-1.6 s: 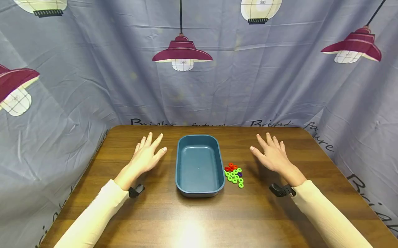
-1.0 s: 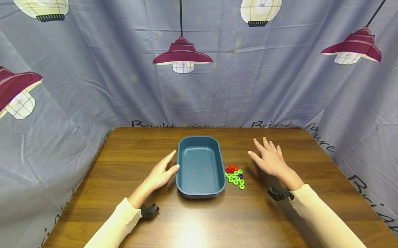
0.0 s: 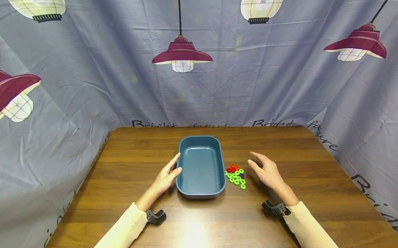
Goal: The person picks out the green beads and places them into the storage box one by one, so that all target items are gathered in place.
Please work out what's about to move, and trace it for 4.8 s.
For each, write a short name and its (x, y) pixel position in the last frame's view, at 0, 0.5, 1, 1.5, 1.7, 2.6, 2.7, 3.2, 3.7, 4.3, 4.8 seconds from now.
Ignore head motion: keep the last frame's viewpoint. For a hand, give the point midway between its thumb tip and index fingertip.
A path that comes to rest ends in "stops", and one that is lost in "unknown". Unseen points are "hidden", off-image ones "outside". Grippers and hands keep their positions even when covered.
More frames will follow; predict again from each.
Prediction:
green ring bead: (241, 171) (241, 171) (241, 171) (241, 171) (241, 171) (241, 171) (241, 171) (241, 171) (242, 171) (233, 159) (213, 160)
right hand: (254, 157) (249, 165) (248, 171) (247, 172) (247, 172) (245, 172) (245, 172) (245, 172) (246, 171) (236, 161) (216, 160)

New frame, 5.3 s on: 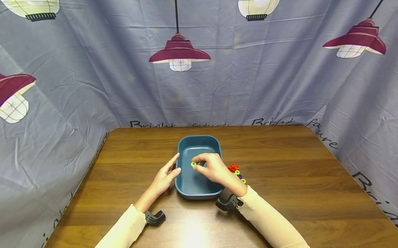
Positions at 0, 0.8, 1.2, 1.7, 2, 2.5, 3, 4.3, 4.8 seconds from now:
green ring bead: (193, 164) (187, 171) (188, 176) (190, 179) stops
right hand: (196, 165) (189, 173) (192, 178) (194, 182) (194, 182) (193, 182) (200, 169) (244, 173) (242, 175)

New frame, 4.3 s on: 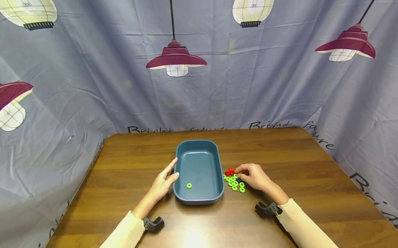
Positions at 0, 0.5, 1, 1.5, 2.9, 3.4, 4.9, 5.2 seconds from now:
green ring bead: (236, 176) (235, 175) (235, 176) (232, 167) (188, 174) (192, 179) (190, 185) (190, 185)
right hand: (242, 175) (240, 178) (239, 178) (237, 169) (192, 175) (196, 181) (195, 187) (196, 187)

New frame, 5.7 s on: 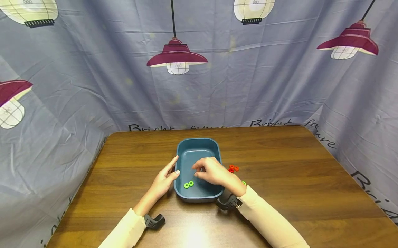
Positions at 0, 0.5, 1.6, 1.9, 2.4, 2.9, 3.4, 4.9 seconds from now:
green ring bead: (244, 183) (244, 183) (243, 183) (243, 183) (243, 182) (236, 168) (210, 164) (193, 178)
right hand: (198, 173) (230, 166) (248, 184) (248, 184) (248, 183) (241, 170) (213, 165) (198, 179)

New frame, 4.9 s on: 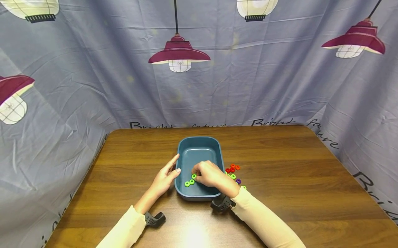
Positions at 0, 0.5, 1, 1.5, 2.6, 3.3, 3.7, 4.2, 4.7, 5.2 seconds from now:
right hand: (199, 178) (201, 182) (200, 182) (198, 182) (206, 166) (231, 168) (238, 177) (237, 179) (238, 179) (237, 174)

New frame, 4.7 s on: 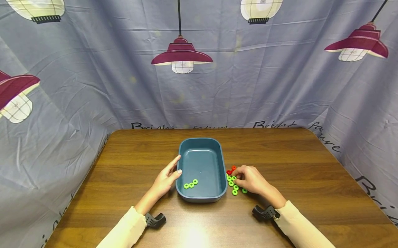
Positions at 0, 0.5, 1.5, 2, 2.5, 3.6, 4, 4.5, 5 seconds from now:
green ring bead: (234, 178) (234, 173) (226, 163) (209, 165) (196, 170) (200, 179) stops
right hand: (239, 181) (239, 176) (229, 166) (212, 167) (199, 172) (204, 182) (203, 182) (200, 171) (220, 165)

